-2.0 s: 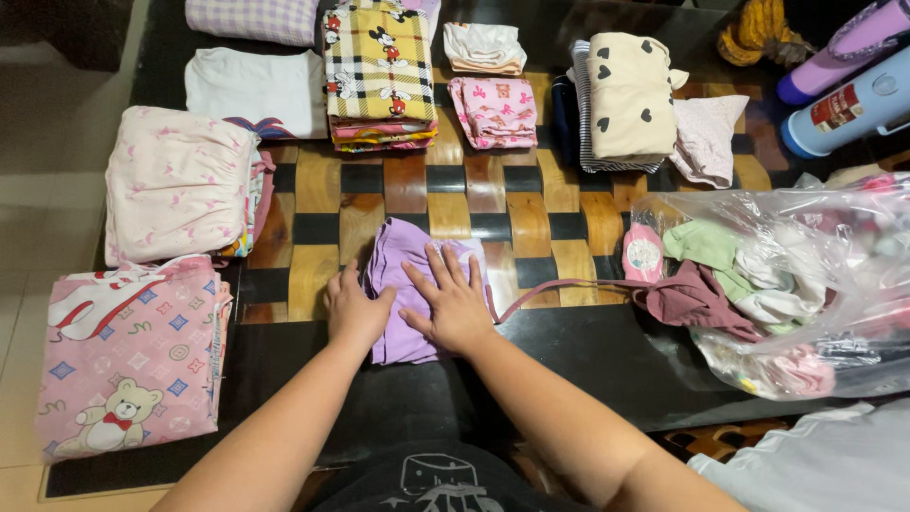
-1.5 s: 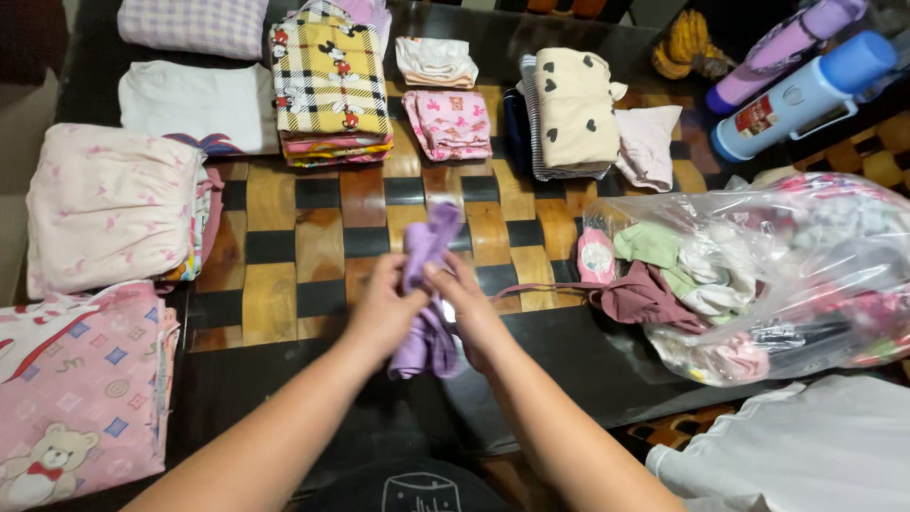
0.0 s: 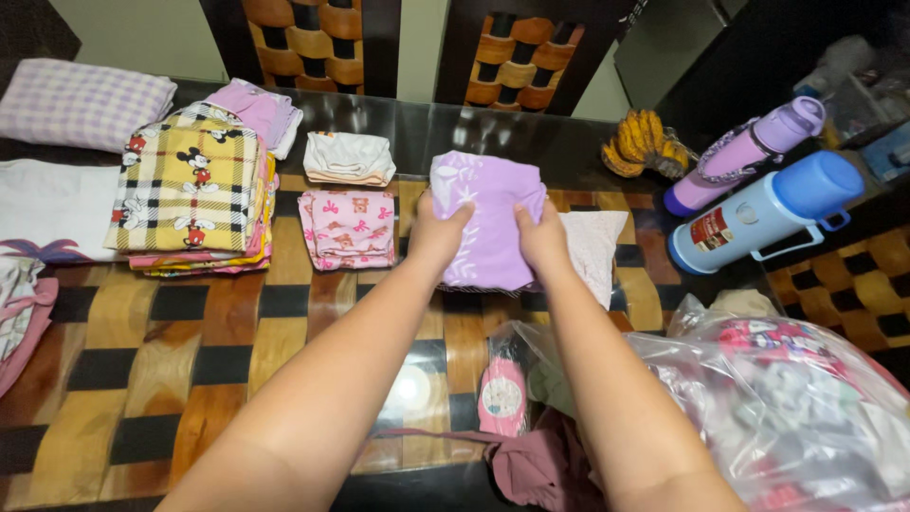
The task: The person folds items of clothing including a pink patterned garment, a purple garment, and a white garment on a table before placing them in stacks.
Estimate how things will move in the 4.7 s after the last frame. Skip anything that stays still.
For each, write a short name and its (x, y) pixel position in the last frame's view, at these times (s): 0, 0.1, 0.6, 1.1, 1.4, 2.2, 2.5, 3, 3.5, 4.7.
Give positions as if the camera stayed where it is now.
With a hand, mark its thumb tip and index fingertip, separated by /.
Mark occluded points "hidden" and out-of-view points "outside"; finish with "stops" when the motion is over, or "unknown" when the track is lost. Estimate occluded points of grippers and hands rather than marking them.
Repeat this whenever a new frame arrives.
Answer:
purple garment with white leaf print: (488, 220) (492, 210) (477, 209) (483, 210) (484, 218) (478, 238) stops
white children's underwear: (646, 453) (646, 453) (646, 453) (646, 453) (646, 453) (646, 453) (646, 453) (646, 453) (636, 473) outside
left hand: (471, 207)/(439, 187) (479, 200)/(440, 178) (455, 198)/(431, 204) (483, 204)/(480, 167) (472, 273)/(466, 182) (400, 341)/(390, 284) (352, 461)/(354, 403) (341, 474)/(346, 455) (609, 511)/(603, 477) (480, 487)/(467, 436)
right hand: (518, 208)/(528, 201) (530, 194)/(534, 195) (517, 191)/(538, 171) (479, 205)/(479, 183) (482, 210)/(488, 184) (526, 276)/(522, 254) (507, 476)/(493, 414) outside/(597, 450) (701, 496)/(734, 413) outside/(642, 501)

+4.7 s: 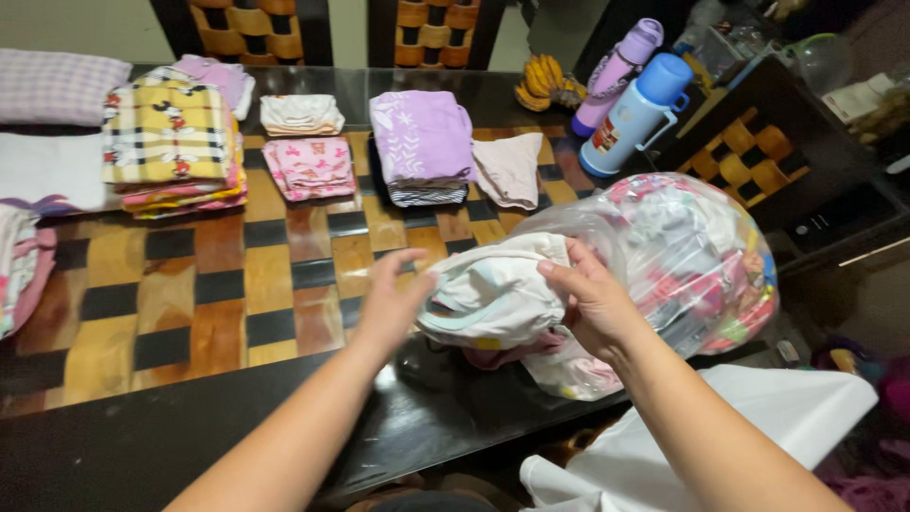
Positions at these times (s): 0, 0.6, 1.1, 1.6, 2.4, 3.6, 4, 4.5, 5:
white children's underwear: (493, 292) (377, 310) (298, 293) (281, 323) (267, 355) (249, 296) (232, 296) (222, 256) (220, 160)
left hand: (436, 275)/(422, 249) (334, 294)/(337, 248) (108, 322)/(133, 305) (82, 300)/(67, 315) (61, 321)/(211, 313) (88, 264)/(106, 243) (116, 225)/(127, 223) (152, 196)/(151, 175) (82, 161)/(136, 145)
right hand: (543, 264)/(537, 240) (370, 315)/(360, 296) (344, 275)/(313, 261) (306, 263)/(335, 275) (164, 411)/(172, 374) (254, 299)/(263, 283) (179, 270)/(191, 280) (160, 212)/(172, 221) (208, 98)/(190, 104)

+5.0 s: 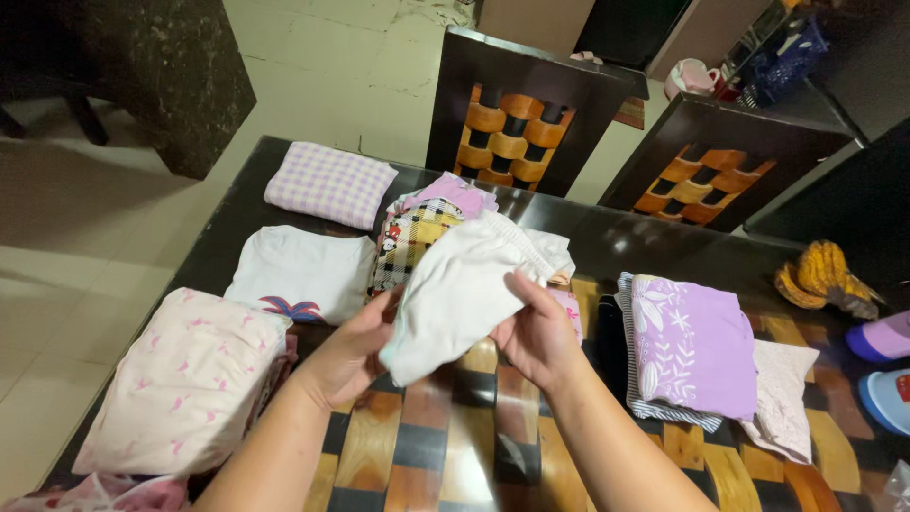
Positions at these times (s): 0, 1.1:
white children's underwear: (458, 292) (452, 204)
left hand: (386, 326)/(416, 291) (463, 216)/(445, 208)
right hand: (520, 275)/(488, 265) (472, 238)/(480, 214)

